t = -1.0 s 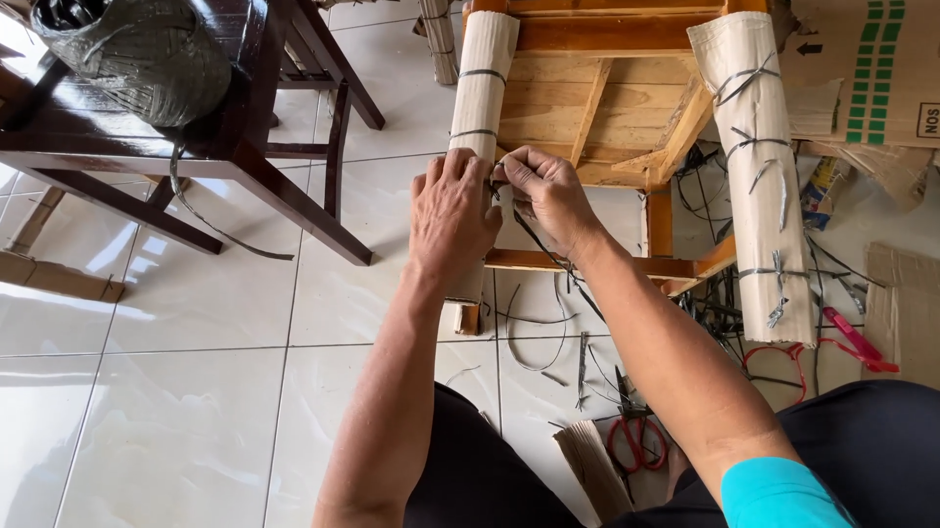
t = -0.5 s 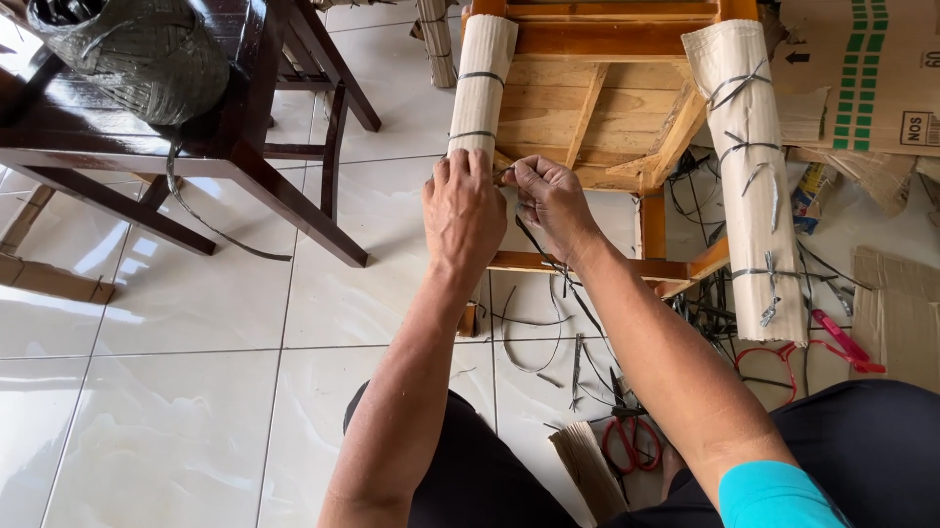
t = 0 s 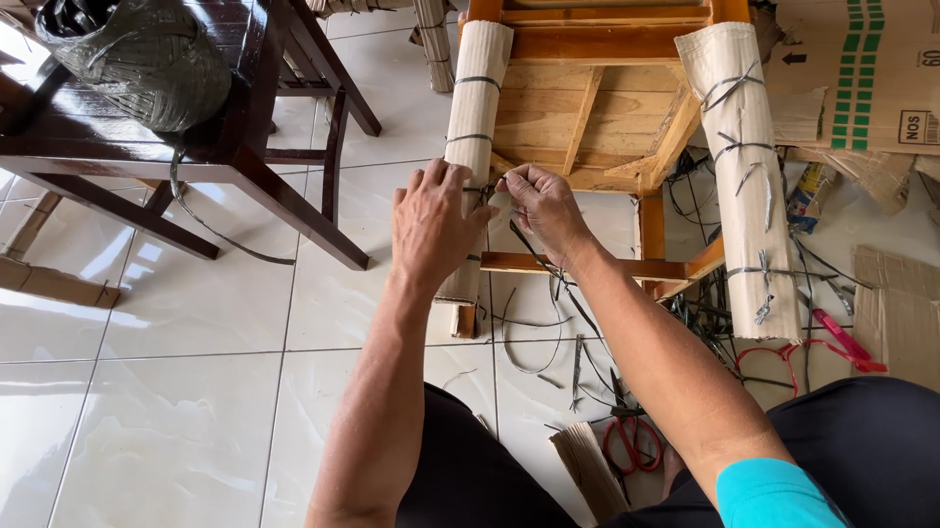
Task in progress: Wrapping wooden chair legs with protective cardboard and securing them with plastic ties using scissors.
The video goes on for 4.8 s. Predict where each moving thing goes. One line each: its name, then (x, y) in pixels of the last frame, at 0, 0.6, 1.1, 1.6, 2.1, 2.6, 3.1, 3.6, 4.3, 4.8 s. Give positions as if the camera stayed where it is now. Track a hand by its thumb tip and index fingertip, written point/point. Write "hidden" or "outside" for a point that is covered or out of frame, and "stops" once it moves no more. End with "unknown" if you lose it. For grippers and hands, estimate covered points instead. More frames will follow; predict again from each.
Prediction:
red-handled scissors: (629, 425) (629, 425) (629, 425) (624, 425) (630, 428) (577, 357) (515, 266) (518, 274) (559, 347) (630, 428)
black plastic tie: (491, 189) (486, 186) (495, 196) (509, 202) (513, 178) (489, 166) (478, 184) (477, 186) (499, 195) (482, 196)
left hand: (488, 211)/(468, 181) (454, 169)/(446, 179) (475, 179)/(463, 178) (462, 195)/(470, 198) (498, 177)/(486, 194) (484, 172)/(483, 184) (482, 171)/(482, 189) (481, 171)/(486, 184) (504, 181)/(505, 191) (592, 354)/(585, 347)
right hand: (507, 171)/(497, 187) (499, 180)/(495, 196) (534, 227)/(530, 231) (622, 418)/(624, 428) (626, 440)/(628, 429) (557, 357)/(559, 341) (497, 272)/(522, 233) (498, 279)/(521, 241) (541, 347)/(554, 333) (622, 422)/(637, 417)

